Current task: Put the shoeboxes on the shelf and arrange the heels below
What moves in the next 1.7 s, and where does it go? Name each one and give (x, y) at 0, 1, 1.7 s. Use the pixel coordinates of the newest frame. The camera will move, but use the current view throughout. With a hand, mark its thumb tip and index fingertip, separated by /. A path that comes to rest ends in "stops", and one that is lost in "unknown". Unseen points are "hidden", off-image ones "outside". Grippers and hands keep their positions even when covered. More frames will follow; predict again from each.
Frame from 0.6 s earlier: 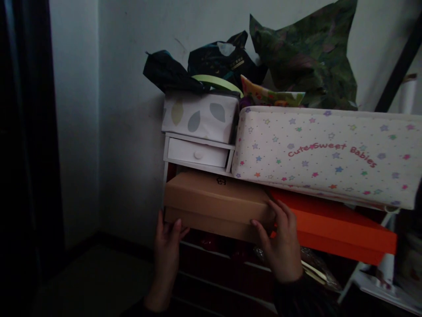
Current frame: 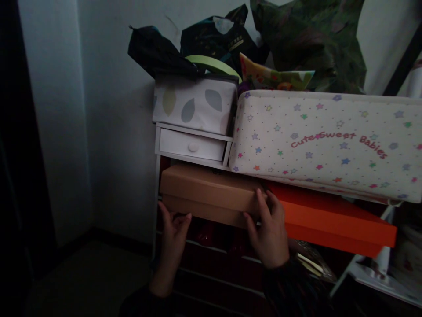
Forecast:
orange shoebox: (331, 220) (330, 218) (364, 253)
left hand: (189, 213)/(160, 203) (247, 256)/(251, 255) (269, 251)/(258, 238)
right hand: (249, 213)/(258, 190) (306, 235)/(319, 210) (345, 287)/(362, 268)

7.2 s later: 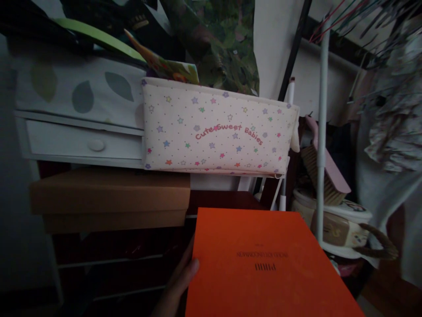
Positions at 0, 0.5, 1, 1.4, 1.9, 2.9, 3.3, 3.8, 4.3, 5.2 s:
orange shoebox: (264, 269) (259, 246) (247, 225) (240, 208) (236, 200) stops
glossy red high heel: hidden hidden hidden hidden (171, 242) (171, 242) (172, 247) (177, 235) (183, 232) (184, 233)
left hand: (193, 257)/(204, 238) (174, 268)/(191, 225) (178, 246)/(182, 227) (193, 258)/(190, 230) (203, 264)/(196, 228) (169, 242)/(172, 238) (160, 259)/(159, 257) (174, 249)/(172, 234) (172, 248)/(173, 230) (132, 248)/(129, 244)

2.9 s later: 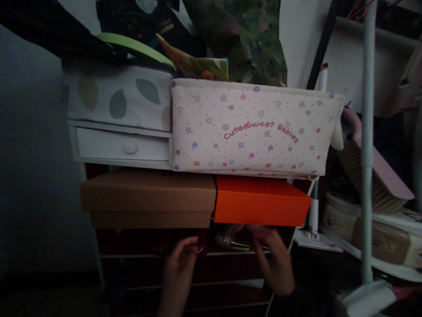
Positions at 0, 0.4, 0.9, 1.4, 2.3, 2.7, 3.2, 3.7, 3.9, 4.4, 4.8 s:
glossy red high heel: (201, 243) (198, 249) (203, 237) (207, 233) stops
glossy red high heel: (163, 245) (163, 245) (163, 245) (163, 245) (163, 245) (165, 249) (178, 236) (188, 236) (191, 236) stops
left hand: (198, 244)/(199, 240) (187, 259)/(185, 257) (201, 251)/(197, 235) (199, 249)/(198, 231) (162, 246)/(159, 242) (160, 250)/(160, 246) (180, 237)/(174, 228) (188, 240)/(185, 225) (189, 241)/(188, 226) (187, 241)/(188, 226) (189, 247)/(189, 233)
right hand: (257, 242)/(253, 235) (204, 267)/(204, 232) (204, 245)/(208, 221) (205, 234)/(213, 220) (210, 242)/(210, 229) (175, 268)/(172, 237) (184, 243)/(184, 222) (190, 244)/(195, 223) (190, 243)/(199, 223) (187, 250)/(198, 226) (235, 240)/(231, 232)

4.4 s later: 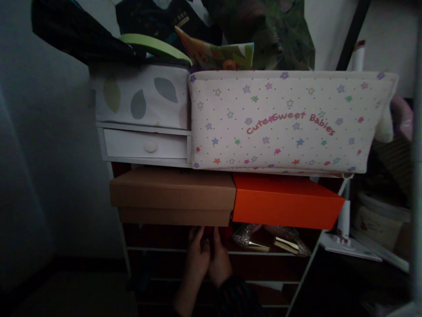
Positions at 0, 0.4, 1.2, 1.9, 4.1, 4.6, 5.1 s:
glittery gold high heel: (290, 240) (290, 240) (290, 240) (290, 240) (293, 240) (281, 236) (264, 234)
left hand: (205, 239)/(205, 224) (208, 246)/(207, 231) (256, 254)/(240, 231) (256, 254)/(243, 230) (272, 273)/(272, 250) (280, 272)/(261, 245) (273, 263)/(257, 242)
right hand: (205, 248)/(215, 224) (254, 240)/(249, 232) (259, 242)/(257, 224) (246, 237)/(244, 225) (289, 234)/(289, 241) (272, 234)/(285, 236) (260, 235)/(270, 231)

